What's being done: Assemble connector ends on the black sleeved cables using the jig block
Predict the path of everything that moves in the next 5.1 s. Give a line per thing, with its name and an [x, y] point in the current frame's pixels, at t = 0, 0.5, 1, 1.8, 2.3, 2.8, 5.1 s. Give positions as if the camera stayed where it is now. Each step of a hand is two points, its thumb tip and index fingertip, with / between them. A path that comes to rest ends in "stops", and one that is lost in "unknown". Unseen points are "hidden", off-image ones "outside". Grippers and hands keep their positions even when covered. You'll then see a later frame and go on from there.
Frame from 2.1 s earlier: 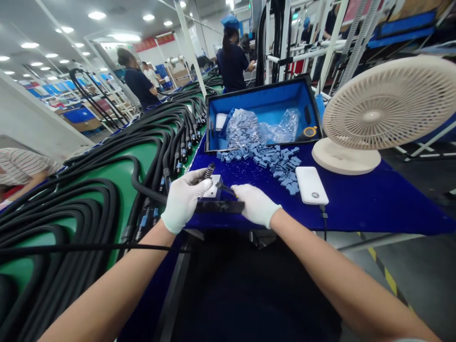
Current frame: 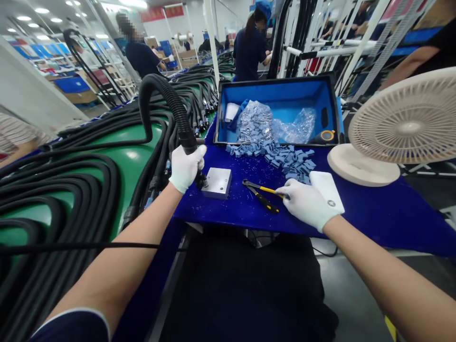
black sleeved cable with connector: [151, 82] [163, 88] [161, 89] [139, 171] hidden hidden hidden
black sleeved cable with connector: hidden hidden hidden hidden [79, 170] [116, 206] [219, 189]
yellow and black pliers: [262, 194] [262, 194] [262, 194] [262, 194] [262, 194] [253, 190] [263, 197]
small blue plastic clip: hidden [221, 171] [200, 170] hidden hidden hidden hidden
left hand: [206, 148]/[204, 145] [208, 151]/[207, 148] [195, 148]/[196, 150] unknown
right hand: [286, 195]/[277, 191] [224, 177]/[221, 177] [201, 178]/[210, 179] [202, 188]/[200, 186] [187, 243]/[174, 231] [260, 198]/[261, 196] [244, 211]/[244, 186]

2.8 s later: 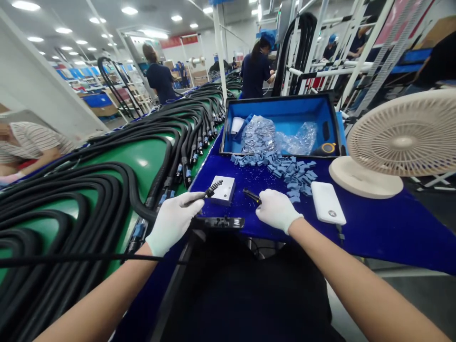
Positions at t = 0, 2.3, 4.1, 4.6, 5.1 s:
black sleeved cable with connector: [135, 203] [222, 194] [152, 115] [169, 126] [169, 124]
yellow and black pliers: [255, 198] [265, 206] stops
small blue plastic clip: hidden hidden [288, 191] [235, 183] [207, 175]
right hand: [262, 206]/[263, 204] [245, 215]/[246, 192] [291, 196]/[295, 198] [236, 187]/[236, 188] [207, 178]/[215, 185]

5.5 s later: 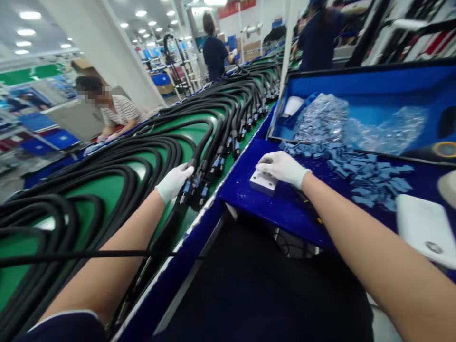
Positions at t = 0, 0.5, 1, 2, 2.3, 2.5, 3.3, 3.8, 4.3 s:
black sleeved cable with connector: [202, 143] [195, 159] hidden hidden hidden hidden hidden hidden hidden
black sleeved cable with connector: hidden hidden [179, 137] [199, 168] [199, 167] [200, 168] [205, 167] [212, 169] [208, 178]
yellow and black pliers: [311, 205] [311, 205] [311, 205] [283, 187] [287, 189] [286, 191] [291, 189] [375, 210] [375, 210]
small blue plastic clip: [187, 187] [176, 210] hidden hidden hidden hidden hidden hidden hidden
right hand: [259, 168]/[260, 169] [253, 176]/[252, 175] [230, 231]/[221, 215] [293, 212]/[272, 200] [290, 210]/[270, 200] [285, 208]/[273, 203] [293, 201]/[288, 201] [291, 208]/[291, 184] [286, 223]/[283, 181]

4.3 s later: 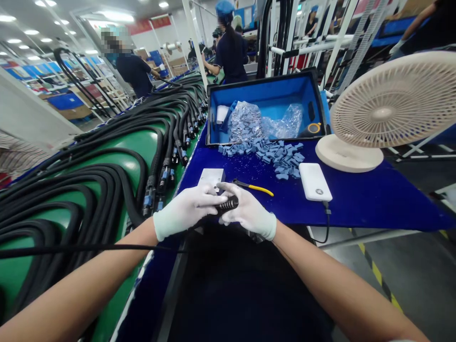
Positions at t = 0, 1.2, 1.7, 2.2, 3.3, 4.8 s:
black sleeved cable with connector: [133, 211] [134, 210] [141, 186] [105, 108] [153, 118] hidden
small blue plastic clip: hidden hidden hidden [276, 170] [197, 170] hidden
left hand: [215, 208]/[228, 198] [221, 216]/[227, 189] unknown
right hand: [223, 222]/[216, 186] [227, 225]/[221, 189] [228, 213]/[227, 194] [276, 174]/[283, 173] [199, 174]/[203, 177] [154, 262]/[145, 237]

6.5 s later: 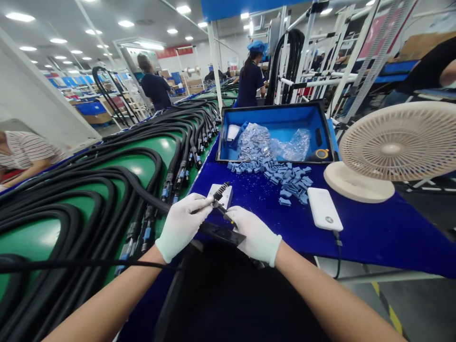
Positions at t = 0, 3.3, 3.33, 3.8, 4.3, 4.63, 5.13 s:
black sleeved cable with connector: [142, 193] [143, 133] [143, 132] [163, 137] [173, 136] [167, 136] [143, 198]
yellow and black pliers: [228, 218] [255, 220] stops
small blue plastic clip: hidden [281, 201] [278, 201] [267, 194] [208, 185] [206, 185] [126, 256]
right hand: [234, 233]/[225, 228] [282, 202]/[284, 201] [281, 202]/[282, 201] [265, 198]/[263, 195] [210, 190]/[215, 194] [205, 190]/[214, 194] [212, 197]/[212, 196]

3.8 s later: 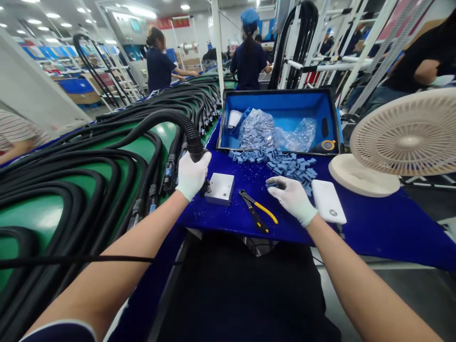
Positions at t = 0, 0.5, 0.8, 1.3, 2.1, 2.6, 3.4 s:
black sleeved cable with connector: [158, 116] [169, 116] [162, 115] [137, 185] hidden hidden hidden
black sleeved cable with connector: hidden hidden hidden hidden [37, 161] [133, 208] [134, 188]
yellow and black pliers: [257, 209] [257, 209] [257, 209] [257, 209] [257, 209] [251, 202] [229, 205]
small blue plastic clip: [271, 184] [208, 174] [206, 174] [122, 245] hidden hidden hidden
left hand: [211, 154]/[208, 155] [211, 157]/[209, 155] [206, 154]/[205, 154] [107, 261]/[108, 252] unknown
right hand: [269, 189]/[266, 185] [211, 178]/[216, 183] [205, 179]/[215, 183] [212, 185]/[212, 185] [158, 276]/[154, 248] [253, 216]/[258, 210] [236, 223]/[226, 221]

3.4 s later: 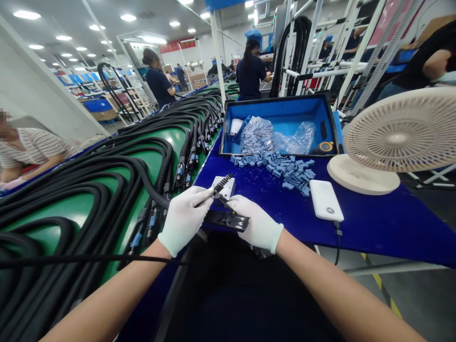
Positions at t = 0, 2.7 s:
yellow and black pliers: [228, 203] [259, 203]
right hand: [234, 218]/[225, 216] [274, 195]/[277, 189]

